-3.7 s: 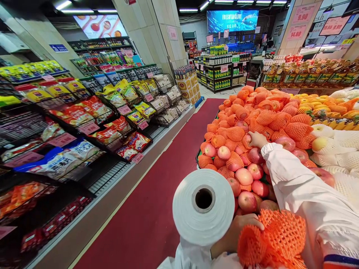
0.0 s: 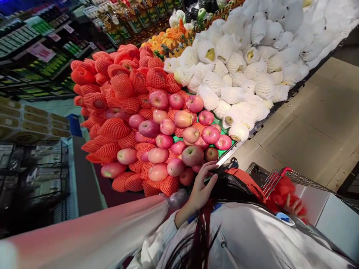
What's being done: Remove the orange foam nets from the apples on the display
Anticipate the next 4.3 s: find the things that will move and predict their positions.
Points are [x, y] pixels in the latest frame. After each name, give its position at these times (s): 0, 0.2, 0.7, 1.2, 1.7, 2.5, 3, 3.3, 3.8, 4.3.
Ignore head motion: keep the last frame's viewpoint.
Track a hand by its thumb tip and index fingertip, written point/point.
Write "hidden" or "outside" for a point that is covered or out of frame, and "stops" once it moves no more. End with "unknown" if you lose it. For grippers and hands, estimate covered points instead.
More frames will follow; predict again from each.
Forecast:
bunch of orange foam nets: [271, 188] [279, 194] hidden hidden hidden hidden hidden hidden hidden hidden
large red-yellow apple: [192, 155] [192, 155] [192, 155] [195, 151] [205, 142] [202, 144] [197, 145] stops
red apple: [211, 134] [211, 134] [211, 134] [220, 127] [213, 130] [218, 127] [214, 125] stops
brownish-red apple: [191, 134] [191, 134] [191, 134] [191, 134] [191, 134] [191, 134] [191, 137] [193, 149] [191, 150] [188, 150]
pink-red apple: [184, 119] [184, 119] [184, 119] [184, 119] [184, 119] [184, 119] [184, 119] [190, 122] [203, 128] [201, 129]
left hand: [216, 173]/[219, 166] [212, 171]/[216, 166] [196, 152]/[201, 148] [204, 158]/[187, 146] [213, 152]/[205, 136] [218, 152]/[205, 137] [196, 144]/[187, 133] [199, 156]/[189, 143] [199, 149]/[192, 138] [222, 150]/[217, 140]

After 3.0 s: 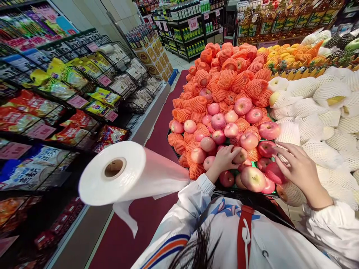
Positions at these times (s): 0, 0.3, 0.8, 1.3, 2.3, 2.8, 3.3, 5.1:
brownish-red apple: [240, 155] [233, 166] [232, 165] stops
pink-red apple: [249, 140] [251, 146] [257, 159] stops
yellow-pink apple: hidden [252, 136] [252, 136] [253, 135] [256, 130] [257, 127] [239, 148] [250, 137]
orange foam net: hidden [251, 132] [251, 132] [250, 133] [248, 134] [258, 126] [235, 149] [211, 154]
left hand: [239, 165]/[240, 149] [233, 176]/[234, 158] [241, 173]/[242, 158] [261, 196]/[262, 181] [254, 190]/[255, 184] [240, 165]/[241, 158] [250, 160]/[230, 137] [194, 148]/[195, 160]

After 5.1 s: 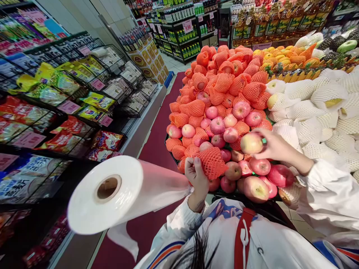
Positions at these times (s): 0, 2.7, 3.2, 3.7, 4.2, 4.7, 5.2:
yellow-pink apple: [251, 143] [240, 155] stops
orange foam net: [264, 126] [259, 119] [239, 145] [214, 155] [211, 159] [211, 154] [210, 157]
red apple: [264, 126] [260, 119] [245, 148] [220, 152] [218, 154] stops
red apple: hidden [268, 137] [268, 137] [268, 137] [268, 137] [268, 137] [263, 131]
left hand: [195, 158]/[195, 169] [202, 162]/[199, 169] [230, 158]/[233, 151] [216, 161]/[206, 148] [215, 164]/[206, 149] [216, 164]/[206, 148] [213, 165]/[204, 152]
right hand: [249, 155]/[250, 136] [261, 128]/[265, 115] [245, 160]/[247, 132] [236, 154]/[232, 148] [259, 130]/[260, 124] [263, 126]/[259, 124] [266, 142]/[264, 125]

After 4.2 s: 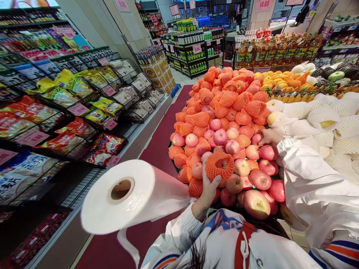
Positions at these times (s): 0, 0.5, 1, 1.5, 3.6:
orange foam net: [219, 168] [220, 168] [217, 169] [219, 170] [220, 176]
red apple: [221, 165] [222, 165] [220, 167] [221, 168] [265, 133]
red apple: [268, 152] [268, 152] [263, 145] [266, 148] [268, 150]
left hand: [218, 175]/[209, 159] [219, 174]/[209, 158] [216, 176]/[207, 162] [217, 177]/[205, 163] [208, 175]/[210, 167]
right hand: [259, 144]/[260, 138] [264, 140]/[260, 138] [266, 156]/[265, 139] [265, 154]/[261, 143] [262, 134]/[276, 124]

